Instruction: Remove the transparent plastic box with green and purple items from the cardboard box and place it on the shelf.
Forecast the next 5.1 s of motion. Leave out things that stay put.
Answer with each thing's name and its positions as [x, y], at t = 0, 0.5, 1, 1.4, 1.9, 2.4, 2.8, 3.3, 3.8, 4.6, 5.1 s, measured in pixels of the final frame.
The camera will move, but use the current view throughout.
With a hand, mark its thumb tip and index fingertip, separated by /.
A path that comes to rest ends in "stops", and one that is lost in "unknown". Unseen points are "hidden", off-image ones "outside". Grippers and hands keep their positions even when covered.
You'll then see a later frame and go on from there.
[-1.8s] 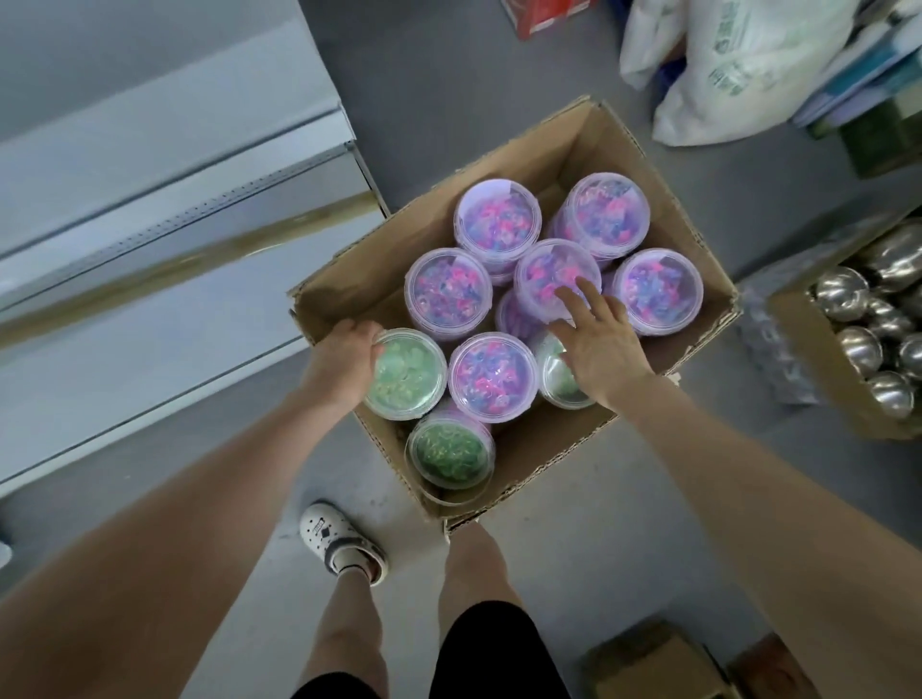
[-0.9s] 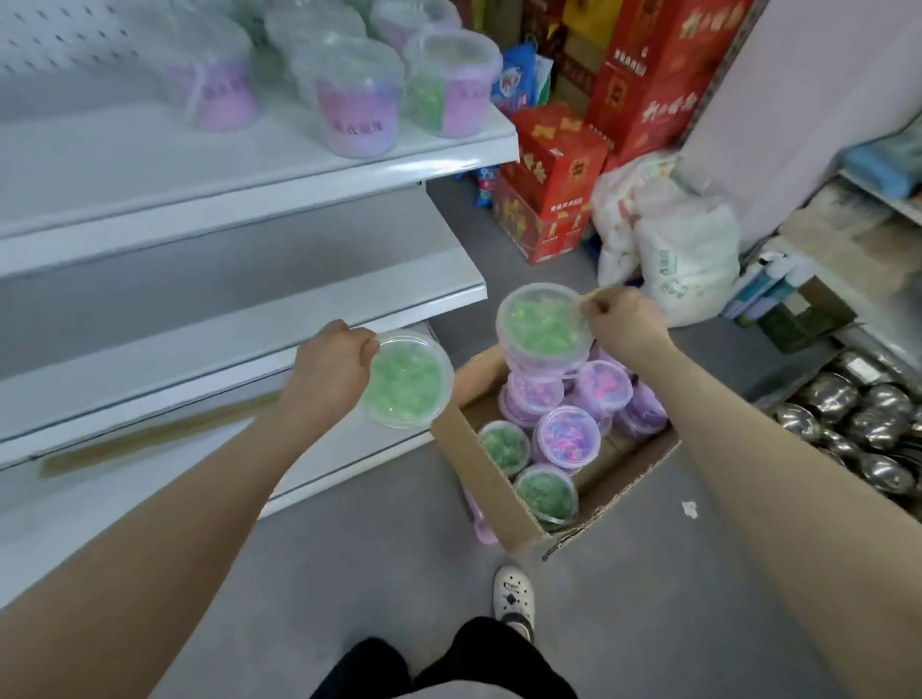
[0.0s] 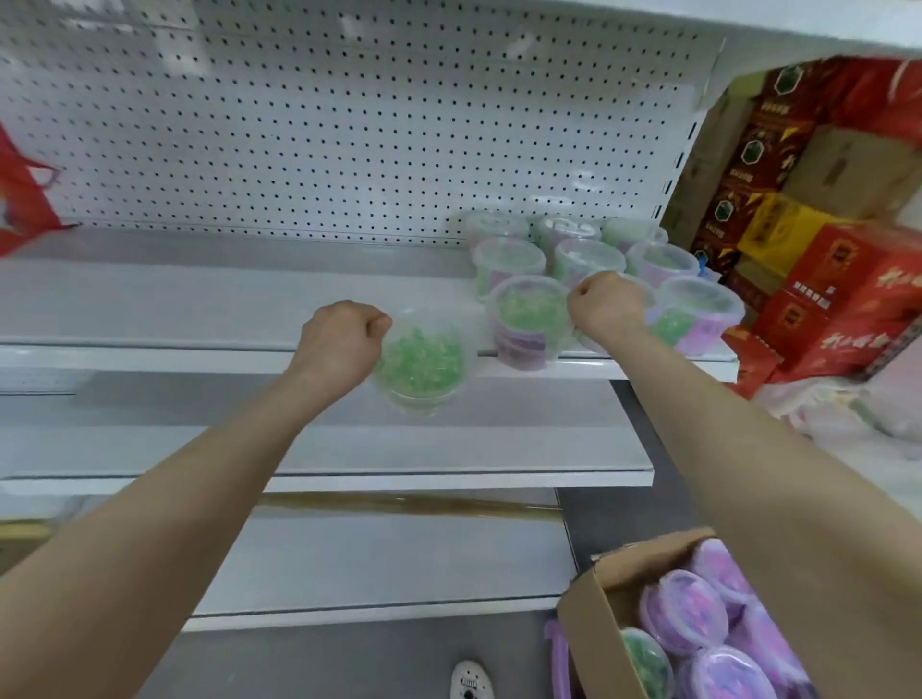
clear tub of green pods: [424, 360] [421, 307] [426, 309] [430, 308] [428, 282] [424, 243] [435, 236] stops
clear tub of green pods: [644, 663] [644, 663] [644, 663] [644, 663] [644, 663] [644, 663] [644, 663] [644, 663] [644, 663] [644, 663] outside
left hand: [378, 314]/[374, 335] [381, 272]/[382, 280] [394, 295]/[404, 282] [412, 319]/[419, 295] [451, 294]/[420, 263] [388, 265]/[417, 245] [421, 237]/[425, 224] [450, 247]/[449, 227] [566, 370]/[569, 338] [664, 667]/[667, 648] [651, 659]/[654, 642]
right hand: [582, 299]/[584, 313] [525, 324]/[532, 303] [543, 330]/[538, 298] [541, 321]/[525, 297] [519, 233]/[517, 234] [488, 239]/[495, 227] [484, 243]/[493, 229] [508, 241]/[514, 223] [636, 397]/[645, 360] outside outside

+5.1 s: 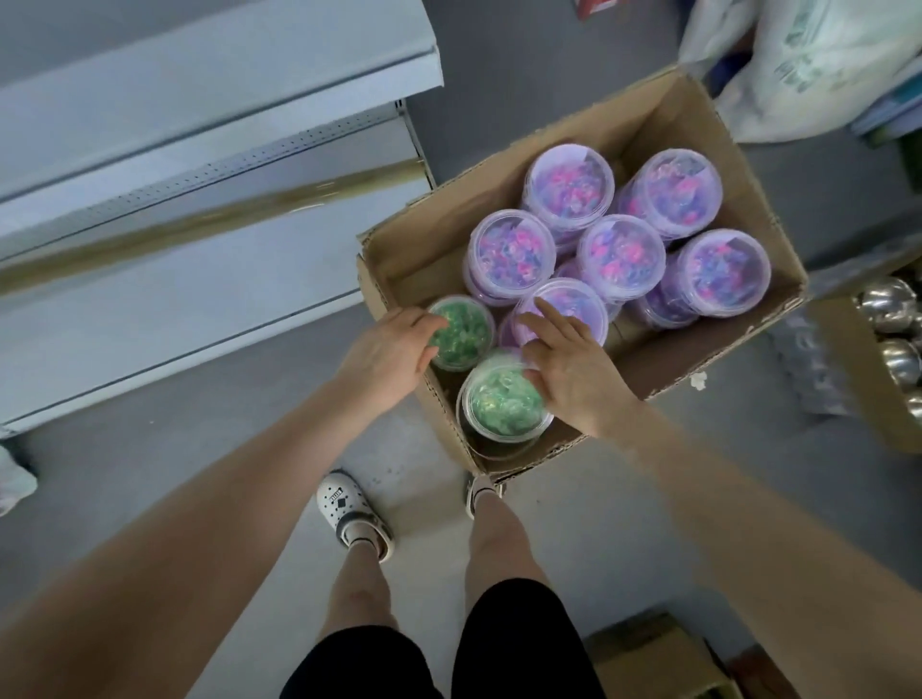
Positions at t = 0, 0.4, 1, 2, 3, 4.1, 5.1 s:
clear tub of green pods: [506, 399] [564, 284] [573, 256] [142, 184] hidden hidden hidden
clear tub of green pods: [460, 333] [460, 333] [461, 332] outside hidden hidden hidden
left hand: [432, 347]/[441, 324] [441, 310]/[449, 287] [445, 301]/[441, 299] outside unknown
right hand: [533, 378]/[534, 362] [622, 252]/[618, 255] [623, 220]/[617, 237] [270, 76]/[334, 218] unknown

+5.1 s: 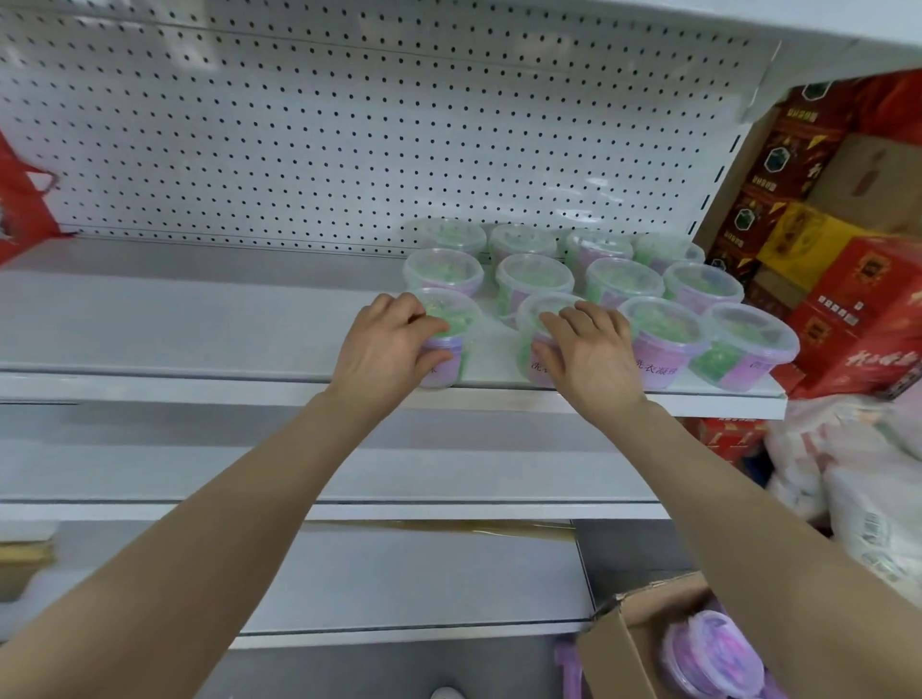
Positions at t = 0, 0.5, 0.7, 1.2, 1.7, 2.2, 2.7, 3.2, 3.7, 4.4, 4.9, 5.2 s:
clear tub of purple pods: [689, 656] [689, 656] [689, 656] [689, 656] [689, 656] [704, 652] [705, 654] [651, 645] [447, 560] [250, 336] [290, 292] [310, 285]
clear tub of purple pods: outside outside outside outside outside outside outside outside [629, 583] [341, 234] [361, 232] [364, 239]
left hand: [440, 355]/[434, 334] [448, 362]/[441, 332] [477, 374]/[475, 328] [715, 550]/[721, 506] [778, 647]/[766, 619] [717, 645]/[694, 632] [703, 636]/[694, 612] [633, 615]/[638, 589] [403, 527]/[428, 497] [171, 305]/[203, 294] [231, 265]/[254, 273] [258, 255]/[278, 265]
right hand: [547, 340]/[555, 325] [548, 348]/[560, 319] [584, 371]/[599, 332] [876, 616]/[884, 567] outside outside outside outside [700, 557]/[694, 582] [400, 210]/[390, 225] [400, 214]/[393, 218] [405, 222]/[396, 217]

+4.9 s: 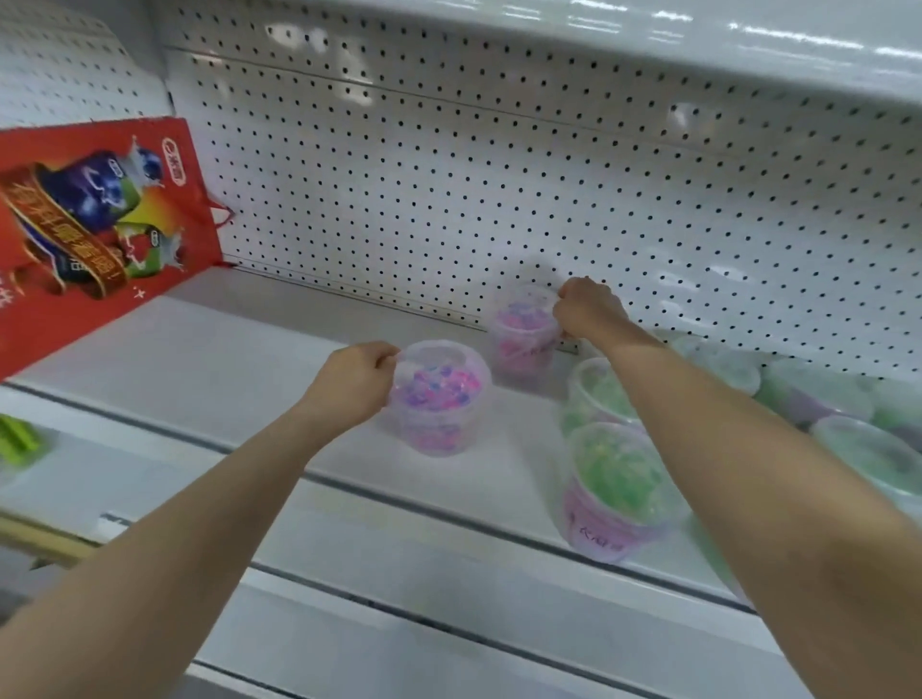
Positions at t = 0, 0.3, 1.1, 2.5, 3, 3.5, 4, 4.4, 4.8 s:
clear tub of purple pods: [438, 395] [458, 388] [495, 380] [489, 369] stops
left hand: [384, 357]/[404, 366] [413, 345]/[429, 356] [490, 409]/[482, 375] [682, 560]/[684, 505] outside outside outside outside outside
right hand: [574, 315]/[560, 314] [573, 321]/[560, 309] [570, 382]/[598, 369] [807, 621]/[833, 565] outside outside outside outside outside

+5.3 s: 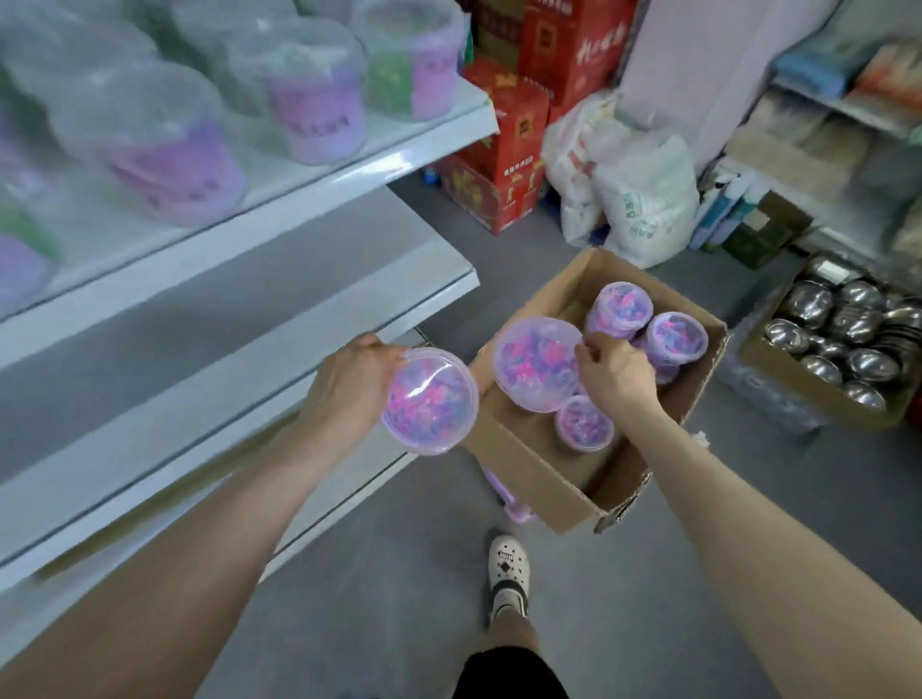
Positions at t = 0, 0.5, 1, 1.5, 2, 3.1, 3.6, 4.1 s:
clear tub of purple pods: [429, 401] outside outside outside outside outside outside outside
clear tub of purple pods: [539, 363] [205, 413] outside outside outside outside stops
left hand: [396, 359]/[409, 351] outside outside outside outside outside outside outside
right hand: [583, 343]/[582, 352] [192, 370]/[206, 384] outside outside outside outside outside outside

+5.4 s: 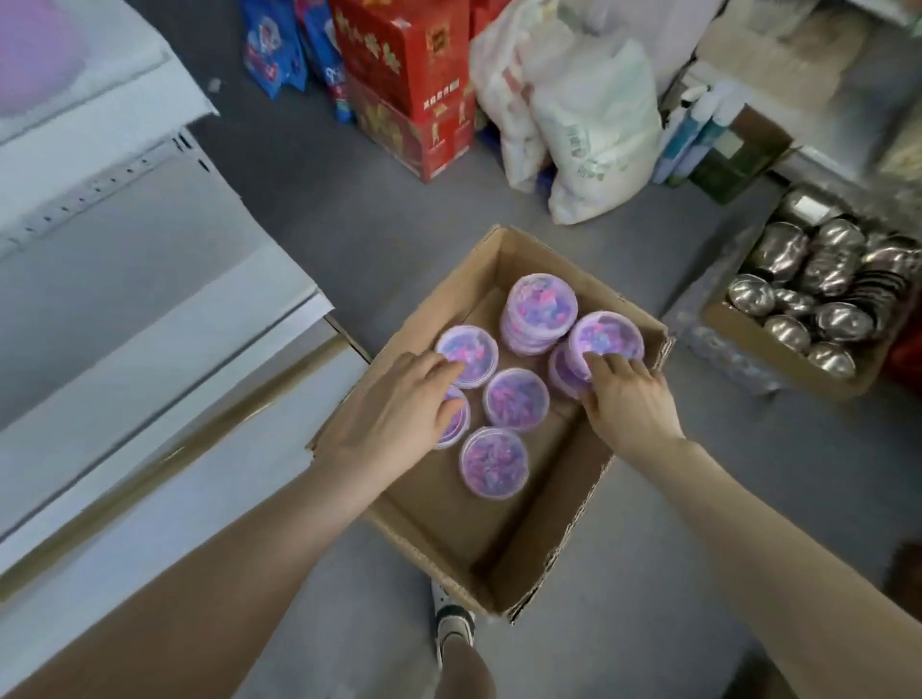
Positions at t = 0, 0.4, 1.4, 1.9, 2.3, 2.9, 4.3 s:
clear tub of purple pods: [540, 308] [540, 308] [463, 397] [255, 561] outside hidden hidden
clear tub of purple pods: [605, 342] [605, 341] [582, 381] [456, 446] outside hidden hidden
left hand: [455, 403]/[457, 372] [514, 322]/[494, 305] [444, 370]/[445, 362] [191, 552]/[218, 496] outside unknown
right hand: [587, 401]/[595, 373] [627, 361]/[635, 332] [593, 348]/[591, 340] [516, 426]/[533, 419] outside unknown

